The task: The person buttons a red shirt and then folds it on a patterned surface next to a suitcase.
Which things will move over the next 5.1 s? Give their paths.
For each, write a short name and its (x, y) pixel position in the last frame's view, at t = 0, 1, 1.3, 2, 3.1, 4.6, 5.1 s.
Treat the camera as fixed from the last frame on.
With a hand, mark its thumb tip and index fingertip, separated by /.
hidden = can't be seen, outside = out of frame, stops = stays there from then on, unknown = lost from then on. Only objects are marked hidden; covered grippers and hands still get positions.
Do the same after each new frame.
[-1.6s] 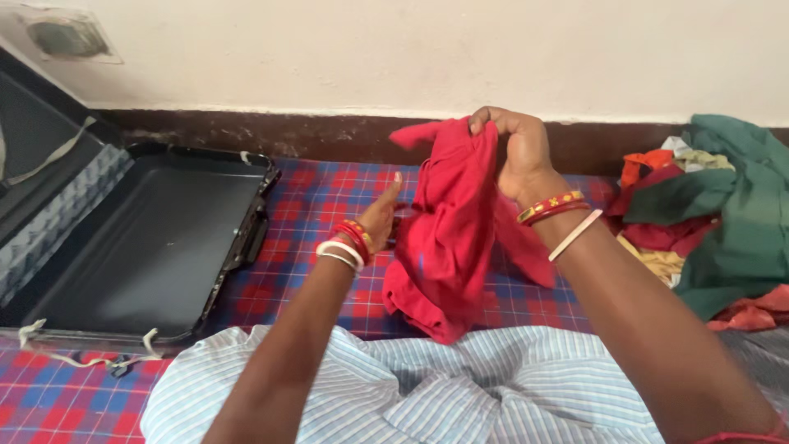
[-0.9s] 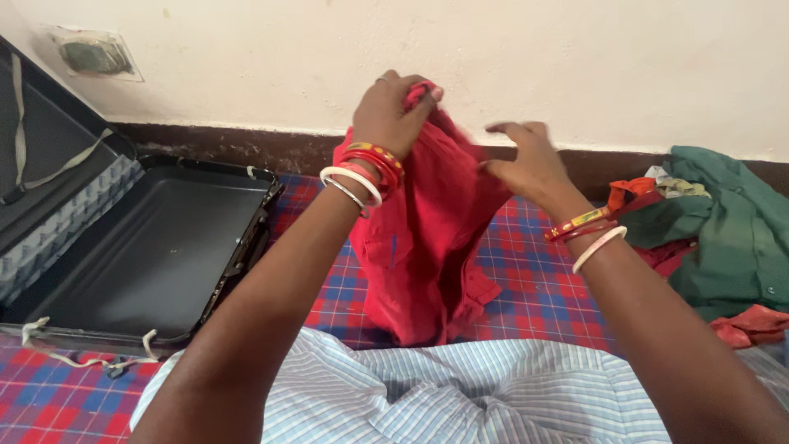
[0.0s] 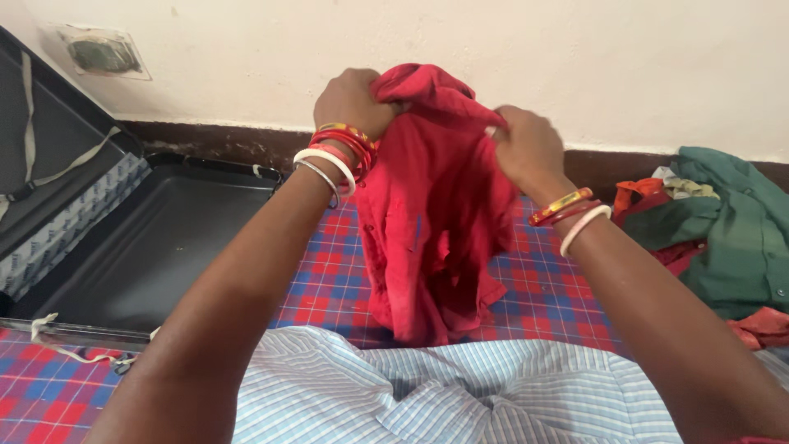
red button-up shirt: (432, 203) (431, 210) (436, 186) (465, 188) (442, 198) (401, 228) (400, 238)
left hand: (404, 107)/(381, 105) (395, 81)/(397, 65) (415, 119)/(382, 50) (422, 177)/(425, 171) (347, 158)/(342, 148) (400, 236)/(382, 218) (386, 297)/(386, 280)
right hand: (486, 126)/(490, 124) (453, 97)/(440, 88) (461, 92)/(446, 71) (487, 121)/(476, 33) (539, 102)/(514, 110) (432, 247)/(430, 236) (438, 304)/(435, 263)

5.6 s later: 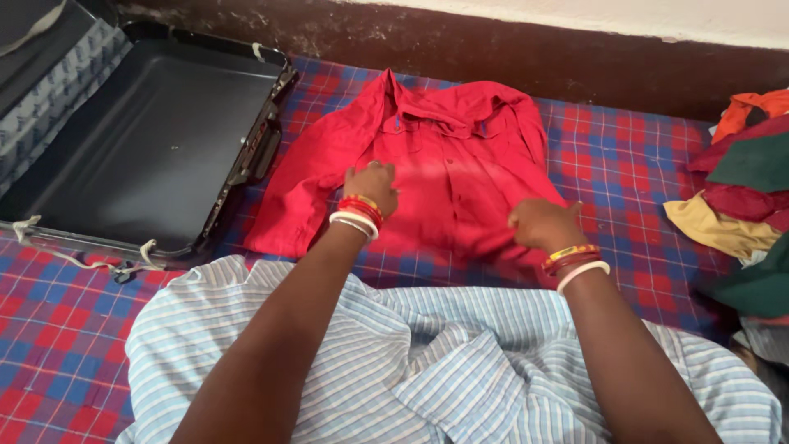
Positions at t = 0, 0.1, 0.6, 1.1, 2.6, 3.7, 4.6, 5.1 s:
left hand: (397, 191)/(383, 183) (422, 206)/(412, 190) (431, 235)/(435, 230) (419, 223)/(396, 220) (424, 237)/(422, 232) (447, 240)/(449, 242) (449, 237)/(449, 236) (452, 236)/(451, 233)
right hand: (521, 229)/(509, 216) (522, 249)/(513, 241) (501, 236)/(495, 234) (484, 223)/(509, 229) (526, 242)/(512, 247) (460, 240)/(460, 243) (465, 235)/(466, 245) (462, 224)/(462, 237)

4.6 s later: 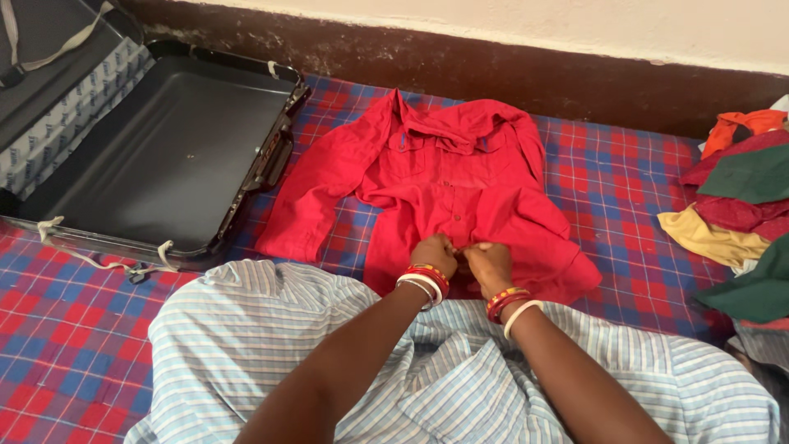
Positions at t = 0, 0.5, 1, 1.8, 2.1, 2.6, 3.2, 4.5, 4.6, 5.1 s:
left hand: (451, 252)/(450, 251) (455, 251)/(453, 247) (454, 238)/(452, 231) (448, 242)/(448, 242) (436, 234)/(431, 238) (450, 247)/(447, 249) (454, 231)/(453, 230) (457, 225)/(453, 226) (456, 226)/(450, 229) (448, 239)/(453, 235)
right hand: (466, 249)/(467, 260) (463, 239)/(463, 251) (472, 237)/(470, 237) (475, 244)/(477, 240) (477, 267)/(473, 271) (458, 256)/(468, 268) (464, 235)/(460, 238) (463, 225)/(468, 230) (463, 226)/(469, 230) (463, 231)/(468, 234)

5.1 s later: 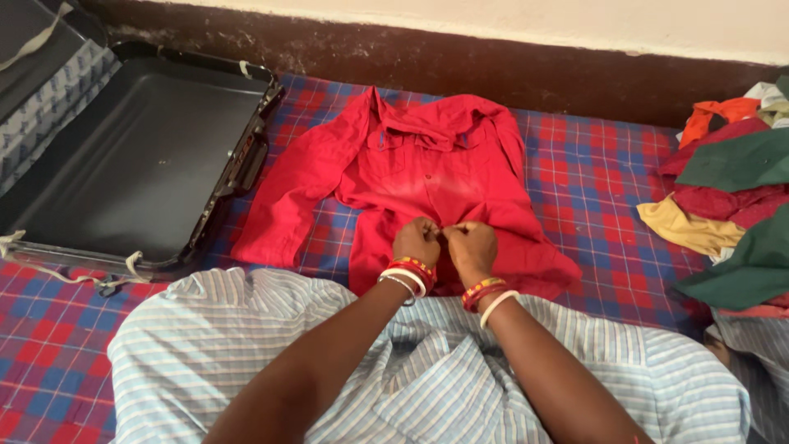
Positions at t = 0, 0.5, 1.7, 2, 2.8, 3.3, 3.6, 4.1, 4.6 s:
red button-up shirt: (432, 194) (434, 189) (428, 201) (425, 204) (426, 204) (425, 198) (427, 212) (428, 219) (424, 206)
left hand: (430, 234)/(434, 229) (435, 227)/(434, 223) (416, 253)/(408, 255) (409, 212)/(409, 211) (415, 210)/(416, 209) (421, 204)/(417, 209) (412, 193)/(396, 194) (412, 217)/(401, 208) (410, 211)/(405, 206)
right hand: (444, 226)/(449, 228) (446, 224)/(441, 235) (430, 271)/(434, 268) (429, 223)/(433, 225) (426, 208)/(428, 210) (428, 204)/(424, 212) (420, 234)/(419, 241) (426, 177)/(430, 190) (427, 188)/(421, 186)

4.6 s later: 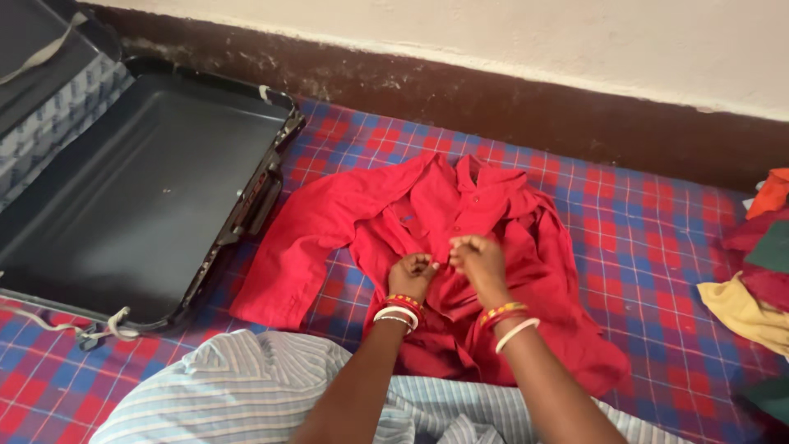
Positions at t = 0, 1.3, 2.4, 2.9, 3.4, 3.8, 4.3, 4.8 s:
red button-up shirt: (454, 265) (469, 282) (464, 285) (466, 284) stops
left hand: (437, 267)/(432, 261) (452, 273)/(453, 272) (448, 279)/(436, 282) (463, 274)/(464, 275) (463, 277)/(463, 274) (462, 281)/(463, 276) (459, 283)/(462, 276) (445, 268)/(444, 264)
right hand: (458, 249)/(452, 245) (466, 274)/(464, 276) (451, 319)/(451, 324) (475, 289)/(471, 287) (473, 288)/(469, 291) (470, 282)/(478, 291) (477, 279)/(468, 283) (477, 290)/(478, 297)

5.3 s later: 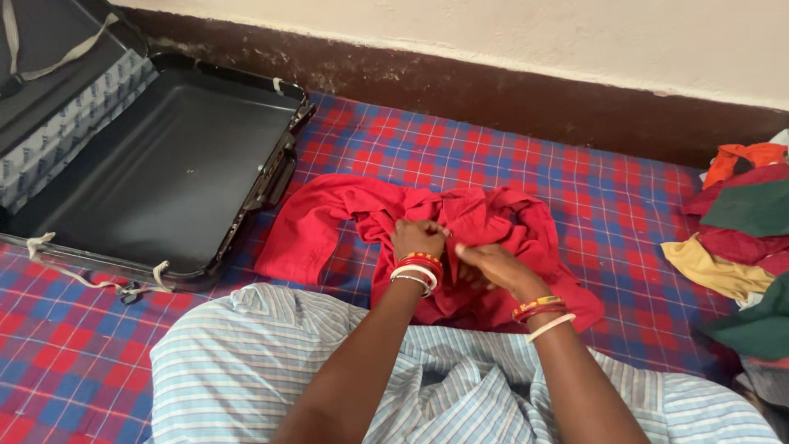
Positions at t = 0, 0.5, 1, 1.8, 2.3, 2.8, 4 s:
left hand: (446, 229)/(434, 228) (465, 229)/(466, 228) (466, 232)/(468, 228) (462, 234)/(464, 231) (446, 235)/(443, 233) (456, 249)/(451, 247) (463, 202)/(472, 201)
right hand: (461, 251)/(464, 269) (476, 232)/(477, 231) (480, 233)/(476, 236) (475, 234)/(470, 237) (510, 231)/(511, 236) (485, 236)/(487, 238) (493, 206)/(499, 204)

